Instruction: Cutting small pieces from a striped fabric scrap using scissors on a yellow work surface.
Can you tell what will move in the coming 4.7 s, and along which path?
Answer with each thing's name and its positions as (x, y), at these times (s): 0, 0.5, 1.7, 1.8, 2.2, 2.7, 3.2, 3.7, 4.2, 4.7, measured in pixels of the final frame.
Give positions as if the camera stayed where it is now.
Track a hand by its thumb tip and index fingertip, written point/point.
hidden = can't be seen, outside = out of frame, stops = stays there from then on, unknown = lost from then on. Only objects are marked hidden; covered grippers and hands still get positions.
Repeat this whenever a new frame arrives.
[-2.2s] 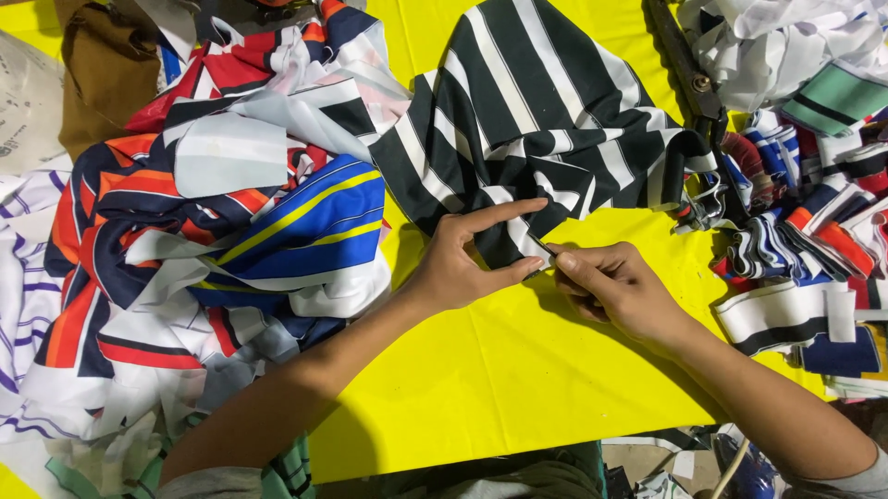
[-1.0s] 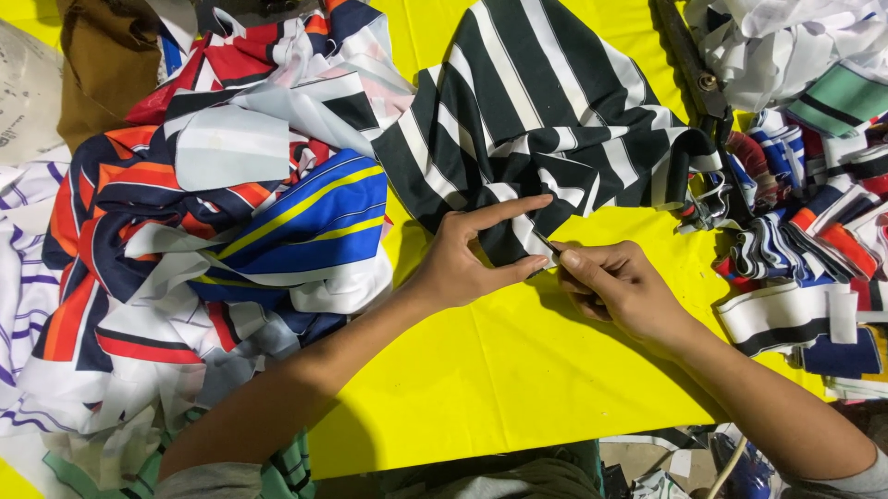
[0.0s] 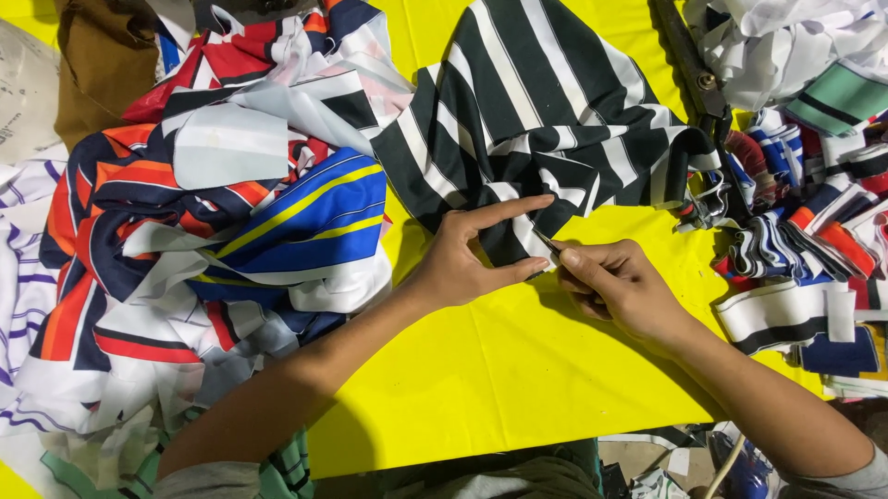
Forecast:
black and white striped fabric: (537, 129) (538, 128) (546, 136) (546, 133) (553, 119) (551, 115) stops
small thread snip scissors: (554, 248) (557, 246) (588, 234) (580, 226) (622, 184) (603, 206) (637, 226) (624, 227) (559, 253) (556, 255)
left hand: (545, 268)/(554, 197) (545, 261)/(548, 188) (503, 195)/(460, 127) (498, 199)/(456, 149) (500, 202)/(459, 123) (519, 244)/(526, 233) (526, 217)/(516, 179) (534, 236)/(533, 192) (531, 241)/(528, 173) (542, 258)/(538, 183)
right hand: (561, 246)/(571, 296) (568, 251)/(537, 268) (599, 244)/(570, 231) (580, 239)/(566, 225) (619, 199)/(614, 188) (604, 218)/(589, 203) (673, 206)/(617, 211) (622, 219)/(574, 217) (565, 251)/(544, 293) (562, 255)/(564, 303)

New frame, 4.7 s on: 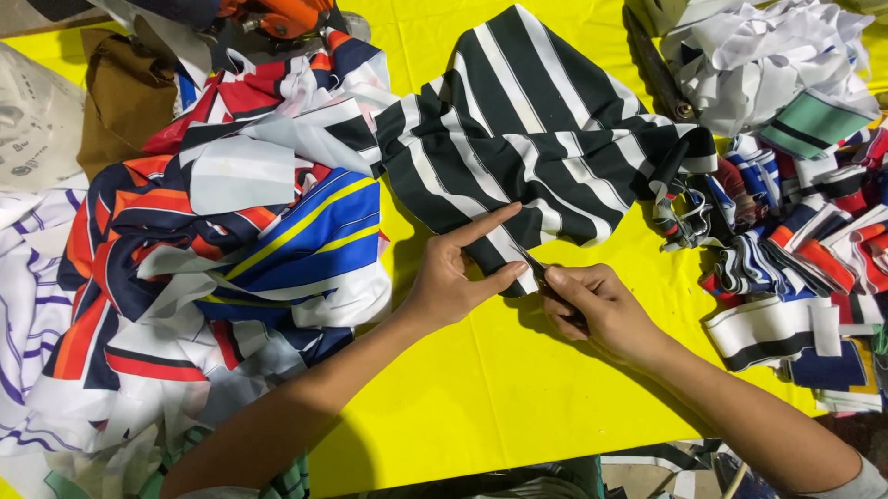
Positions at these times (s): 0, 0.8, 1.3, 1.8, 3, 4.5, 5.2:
right hand: (550, 273)/(553, 319) (546, 273)/(539, 313) (544, 273)/(531, 310) (543, 274)/(532, 311) (545, 275)/(526, 307) (546, 273)/(534, 314) (544, 271)/(544, 317)

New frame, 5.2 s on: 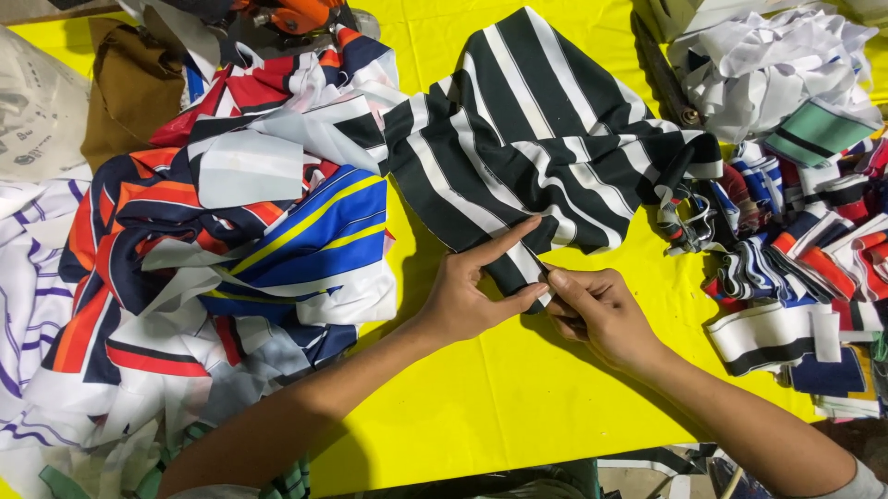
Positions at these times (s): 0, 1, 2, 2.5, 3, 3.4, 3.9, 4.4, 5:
black and white striped fabric: (542, 146) (542, 149) (541, 147) (541, 149) (543, 149) (542, 148) (543, 149) (537, 159) (572, 196)
small thread snip scissors: (548, 273) (547, 274) (546, 272) (547, 272) (549, 271) (548, 272) (590, 268) (589, 236) (604, 189)
left hand: (547, 290)/(545, 215) (552, 300)/(544, 211) (551, 303)/(546, 209) (553, 304)/(547, 211) (552, 306)/(550, 209) (552, 304)/(550, 209) (532, 271)/(521, 181) (471, 226)/(436, 196) (526, 301)/(519, 219)
right hand: (550, 272)/(550, 318) (551, 271)/(549, 318) (549, 271)/(547, 318) (549, 272)/(542, 317) (552, 273)/(545, 315) (551, 272)/(545, 316) (595, 248)/(587, 290) (589, 236)/(575, 226) (620, 145)/(584, 170)

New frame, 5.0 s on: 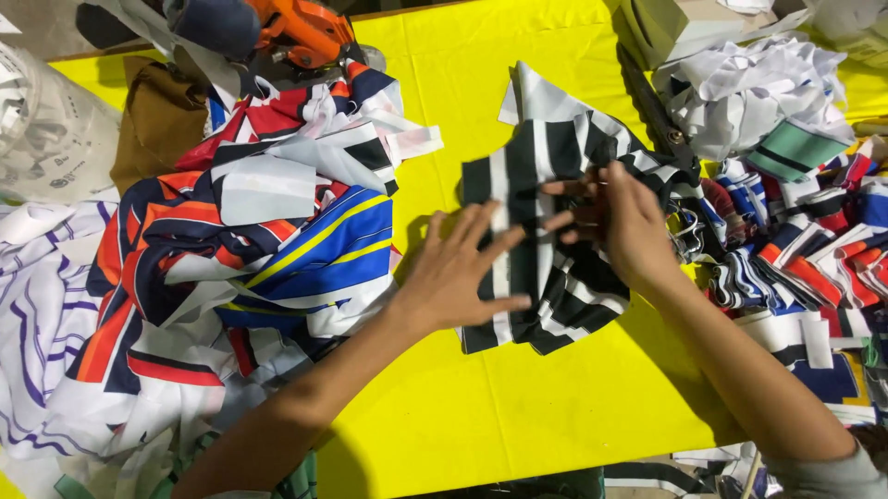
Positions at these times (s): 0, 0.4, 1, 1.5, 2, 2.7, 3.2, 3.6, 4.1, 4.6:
black and white striped fabric: (572, 208) (556, 191) (564, 190) (559, 191) stops
small thread snip scissors: (602, 201) (645, 160) (579, 259) (545, 335) (537, 328) stops
left hand: (530, 308)/(522, 230) (489, 229)/(457, 170) (508, 266)/(488, 194) (497, 290)/(497, 283) (498, 292)/(500, 284) (501, 296)/(505, 294) (504, 299)/(505, 297) (503, 299)/(504, 298) (505, 302)/(508, 302) (505, 304)/(510, 305)
right hand: (615, 160)/(583, 184) (630, 156)/(607, 168) (569, 231)/(551, 257) (542, 306)/(536, 354) (535, 301)/(523, 347) (528, 309)/(522, 354) stops

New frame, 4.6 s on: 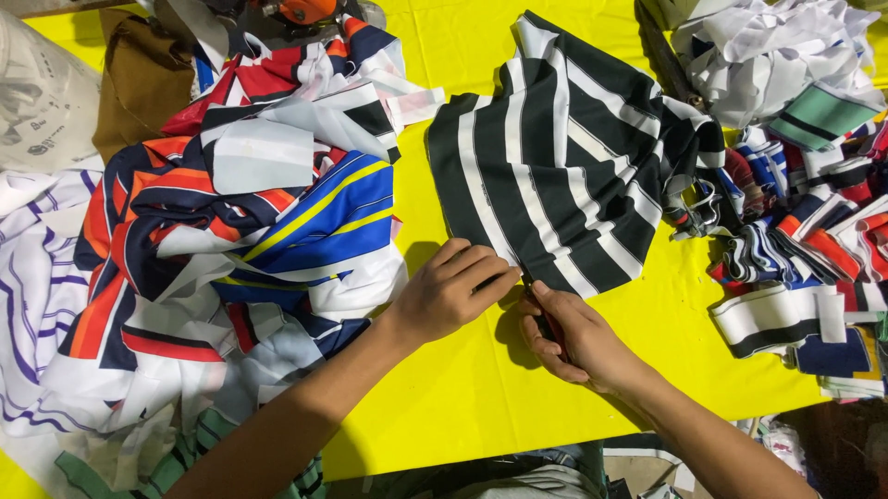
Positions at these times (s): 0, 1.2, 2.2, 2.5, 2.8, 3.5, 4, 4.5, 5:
left hand: (511, 279)/(517, 281) (510, 280)/(517, 282) (514, 284)/(521, 286) (513, 286)/(522, 288) (513, 289)/(522, 289) (516, 293)/(523, 293) stops

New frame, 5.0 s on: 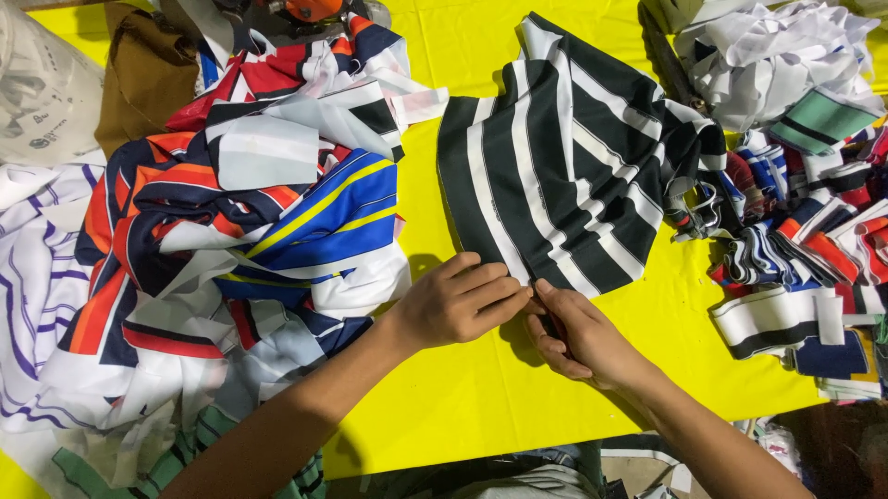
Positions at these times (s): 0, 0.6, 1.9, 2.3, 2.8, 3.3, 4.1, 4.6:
black and white striped fabric: (570, 165) (570, 166) (571, 166) (571, 167) (571, 167) (570, 167) (566, 146) (568, 152)
small thread snip scissors: (547, 306) (548, 305) (549, 305) (549, 306) (549, 303) (575, 342) (622, 184) (561, 210)
left hand: (521, 295)/(527, 299) (524, 300)/(529, 305) (524, 309)/(532, 315) (524, 310)/(532, 314) (532, 321)/(530, 315) (495, 255)/(470, 241) (469, 200)/(456, 158) (478, 224)/(481, 181)
right hand: (543, 283)/(535, 336) (543, 282)/(534, 332) (545, 285)/(532, 330) (544, 284)/(533, 332) (545, 281)/(533, 326) (568, 333)/(577, 393) (612, 200)/(604, 173) (559, 224)/(553, 226)

